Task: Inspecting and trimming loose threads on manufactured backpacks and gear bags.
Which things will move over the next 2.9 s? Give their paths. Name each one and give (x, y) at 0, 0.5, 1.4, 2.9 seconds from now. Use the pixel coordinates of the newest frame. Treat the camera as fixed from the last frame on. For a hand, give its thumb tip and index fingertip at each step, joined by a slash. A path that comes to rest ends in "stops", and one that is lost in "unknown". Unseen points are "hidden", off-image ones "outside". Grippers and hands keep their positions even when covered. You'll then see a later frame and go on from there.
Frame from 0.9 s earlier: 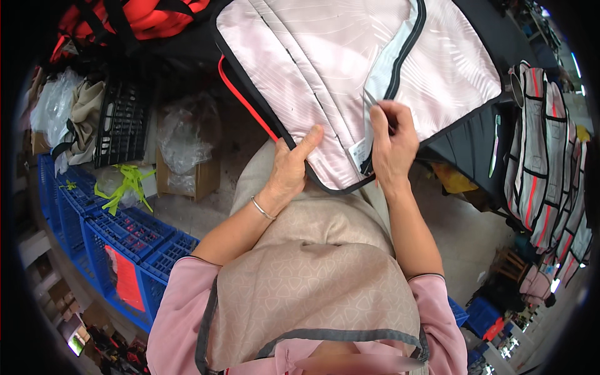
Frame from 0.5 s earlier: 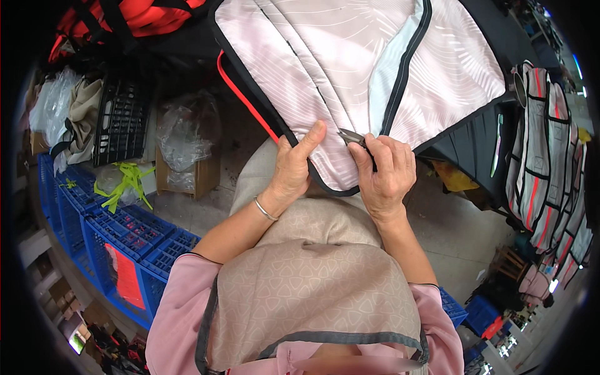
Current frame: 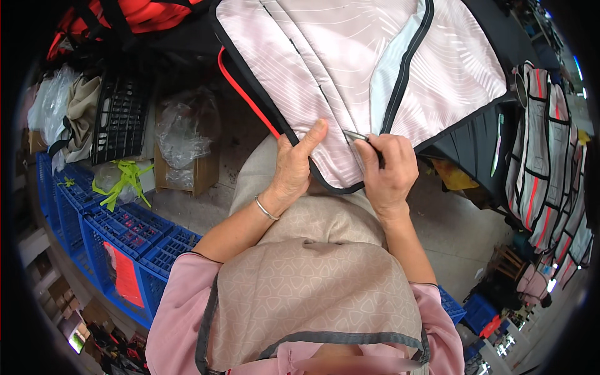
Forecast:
pink patterned bag panel with black trim: (356, 77) (354, 74) (365, 47) (347, 44)
thread snips with orange cord: (360, 138) (399, 102) (445, 59) (490, 99)
pink and green toothbrush: (496, 145) (496, 145) (496, 145) (534, 135)
left hand: (323, 121)/(328, 116) (317, 119)/(317, 110) (334, 65)/(358, 36) outside
right hand: (360, 141)/(372, 139) (389, 124)/(390, 128) (438, 58)/(440, 55) (522, 149)/(530, 149)

